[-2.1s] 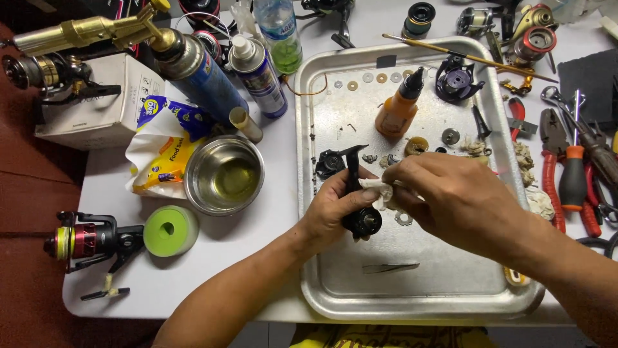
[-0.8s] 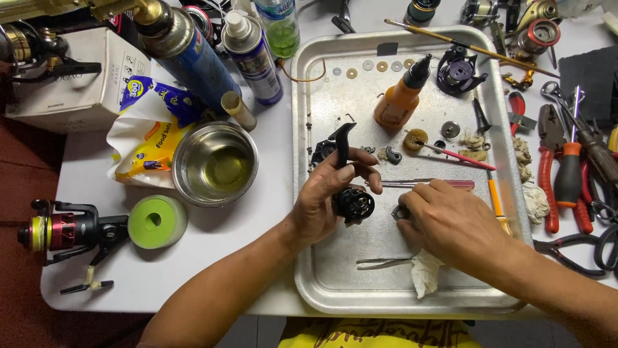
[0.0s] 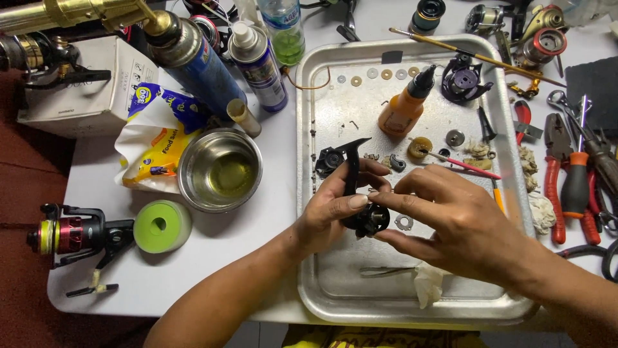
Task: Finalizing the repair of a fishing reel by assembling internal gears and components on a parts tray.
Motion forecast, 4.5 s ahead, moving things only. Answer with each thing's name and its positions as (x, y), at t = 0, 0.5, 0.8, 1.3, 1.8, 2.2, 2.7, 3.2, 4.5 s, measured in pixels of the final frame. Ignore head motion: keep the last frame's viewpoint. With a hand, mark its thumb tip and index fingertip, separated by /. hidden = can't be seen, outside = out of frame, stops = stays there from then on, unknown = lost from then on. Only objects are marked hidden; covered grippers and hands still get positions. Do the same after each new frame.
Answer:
black fishing reel body: (360, 206) (365, 209) (364, 206) (362, 194) (353, 188) (353, 189) (354, 194) stops
left hand: (360, 200)/(383, 171) (359, 178)/(393, 180) (353, 175)/(386, 179) (368, 207)/(379, 163) (353, 193)/(366, 153) (350, 198)/(364, 153) (352, 207)/(367, 159) (350, 204)/(365, 157) (347, 211)/(367, 159)
right hand: (378, 235)/(375, 194) (376, 240)/(375, 207) (369, 237)/(378, 206) (377, 227)/(374, 181) (381, 223)/(375, 173) (379, 222)/(390, 174) (443, 170)/(462, 164) (453, 170)/(460, 149) (409, 232)/(416, 215)

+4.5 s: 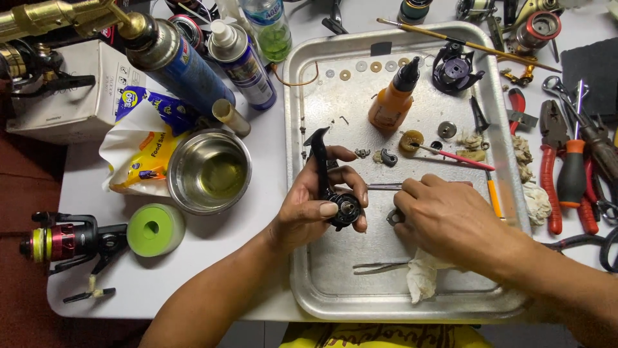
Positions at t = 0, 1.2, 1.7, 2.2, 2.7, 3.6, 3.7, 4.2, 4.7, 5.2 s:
black fishing reel body: (336, 196) (345, 203) (350, 206) (346, 196) (346, 211) (345, 217) (345, 217) (346, 219) (346, 219) (349, 224)
round metal retainer plate: (395, 217) (401, 206) (382, 206) (365, 205) (364, 227) (355, 235) (356, 235) (357, 242) (357, 242) (357, 249)
left hand: (332, 211)/(353, 156) (370, 227)/(364, 176) (375, 224)/(369, 179) (344, 215)/(353, 154) (345, 229)/(369, 164) (340, 227)/(372, 161) (341, 228)/(374, 161) (347, 232)/(383, 167) (347, 227)/(385, 168) (352, 231)/(390, 174)
right hand: (402, 228)/(409, 210) (410, 226)/(410, 196) (387, 218)/(390, 196) (387, 213)/(385, 195) (372, 239)/(371, 202) (370, 241)/(354, 222) (371, 240)/(356, 224) (371, 242)/(350, 234) (376, 246)/(352, 237) (386, 258)/(353, 254)

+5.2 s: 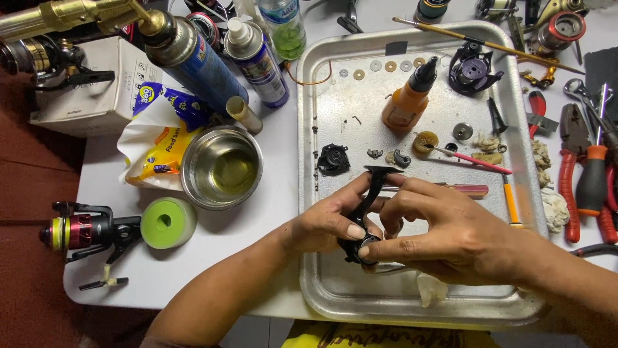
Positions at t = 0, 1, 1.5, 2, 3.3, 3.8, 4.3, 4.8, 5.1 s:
black fishing reel body: (358, 224) (355, 216) (347, 210) (352, 213) stops
round metal retainer plate: (367, 249) (365, 235) (359, 228) (364, 229) stops
left hand: (361, 232)/(401, 176) (349, 221)/(388, 163) (348, 226)/(373, 151) (347, 222)/(379, 157) (355, 227)/(384, 159) stops
right hand: (395, 259)/(362, 255) (379, 247)/(371, 216) (380, 259)/(366, 214) (373, 243)/(368, 218) (376, 237)/(365, 219) (377, 243)/(370, 220) (378, 238)/(374, 217) (379, 238)/(371, 222) (376, 236)/(370, 222)

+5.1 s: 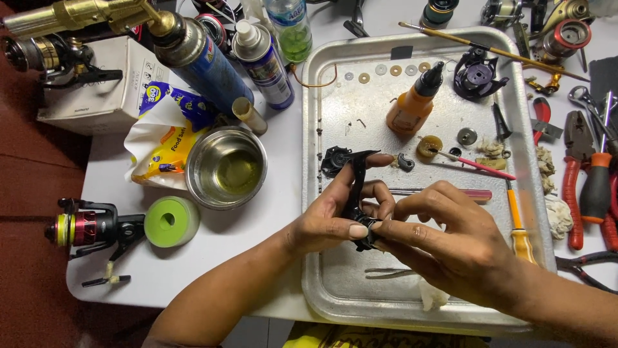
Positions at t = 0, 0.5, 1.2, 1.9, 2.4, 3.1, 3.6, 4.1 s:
black fishing reel body: (359, 217) (359, 218) (359, 219) (350, 225) (355, 222) (379, 215) (376, 216) (368, 208)
round metal retainer plate: (373, 233) (368, 238) (372, 236) (353, 239) (361, 235) (382, 230) (380, 228) (371, 219)
left hand: (361, 230)/(389, 159) (360, 231)/(388, 156) (363, 231)/(388, 158) (354, 215)/(388, 175) (368, 204)/(389, 178) (384, 180)/(407, 175) (383, 190)/(400, 176) (369, 175)/(391, 172)
right hand: (381, 239)/(375, 225) (380, 251)/(374, 224) (382, 239)/(376, 223) (444, 262)/(435, 229) (449, 281)/(446, 250) (374, 247)/(386, 207) (372, 247)/(383, 206) (381, 247)/(392, 200)

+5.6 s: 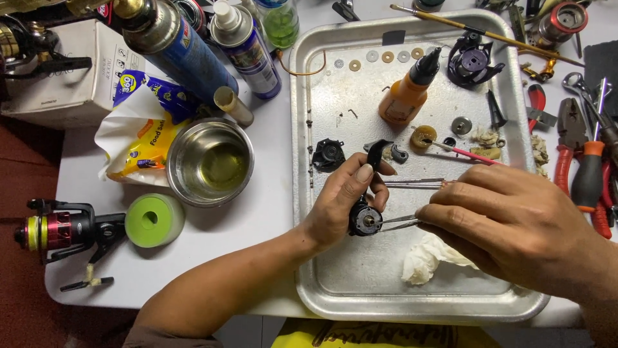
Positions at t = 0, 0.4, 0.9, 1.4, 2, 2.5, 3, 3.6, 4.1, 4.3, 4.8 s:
black fishing reel body: (365, 209) (365, 208) (355, 193) (357, 194) (358, 193) (366, 204) (367, 205) (363, 200) stops
round metal retainer plate: (368, 220) (368, 220) (357, 201) (366, 202) (380, 198) (372, 212) (373, 214) (369, 211) stops
metal tweezers: (404, 221) (400, 226) (390, 213) (400, 211) (412, 203) (396, 216) (397, 230) (389, 244) (389, 230) (387, 228) (385, 226)
left hand: (369, 171)/(391, 174) (369, 171)/(385, 178) (350, 155)/(367, 164) (355, 157)/(366, 162) (354, 156)/(360, 163) (369, 164)/(376, 175) (370, 164)/(374, 173) (360, 163)/(369, 166) (356, 166)/(371, 168) stops
right hand: (422, 226)/(420, 213) (423, 241)/(414, 222) (410, 224)/(413, 219) (428, 228)/(423, 218) (436, 206)/(431, 209) (413, 226)/(407, 219) (406, 244)/(400, 239) (434, 255)/(419, 251) (428, 247)/(413, 229) (425, 247)/(408, 228) (404, 239)/(406, 224)

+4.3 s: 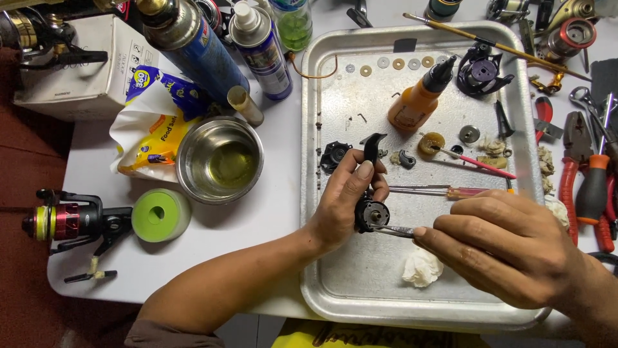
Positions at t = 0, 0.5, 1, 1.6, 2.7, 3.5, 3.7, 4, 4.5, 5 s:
black fishing reel body: (371, 204) (371, 205) (368, 204) (369, 205) (373, 207) (378, 216) stops
round metal retainer plate: (376, 215) (377, 216) (373, 216) (374, 217) (379, 218) (385, 229) (384, 228) (383, 226) (381, 225) (379, 231)
metal tweezers: (398, 231) (396, 229) (407, 224) (405, 225) (407, 227) (414, 231) (415, 231) (413, 229) (408, 237) (402, 242)
left hand: (369, 169)/(381, 172) (369, 170)/(383, 173) (364, 170)/(379, 171) (367, 170)/(379, 172) (372, 170)/(382, 176) (382, 178)/(392, 186) (383, 178)/(390, 187) (381, 176)/(388, 185) (379, 176)/(389, 183) (386, 186)/(388, 190)
right hand: (436, 250)/(419, 231) (415, 243)/(417, 227) (428, 236)/(428, 219) (425, 234)/(426, 220) (430, 244)/(427, 222) (439, 241)/(429, 223) (437, 235)/(431, 219) (434, 232)/(428, 217) (431, 251)/(430, 231) (426, 256)/(422, 238)

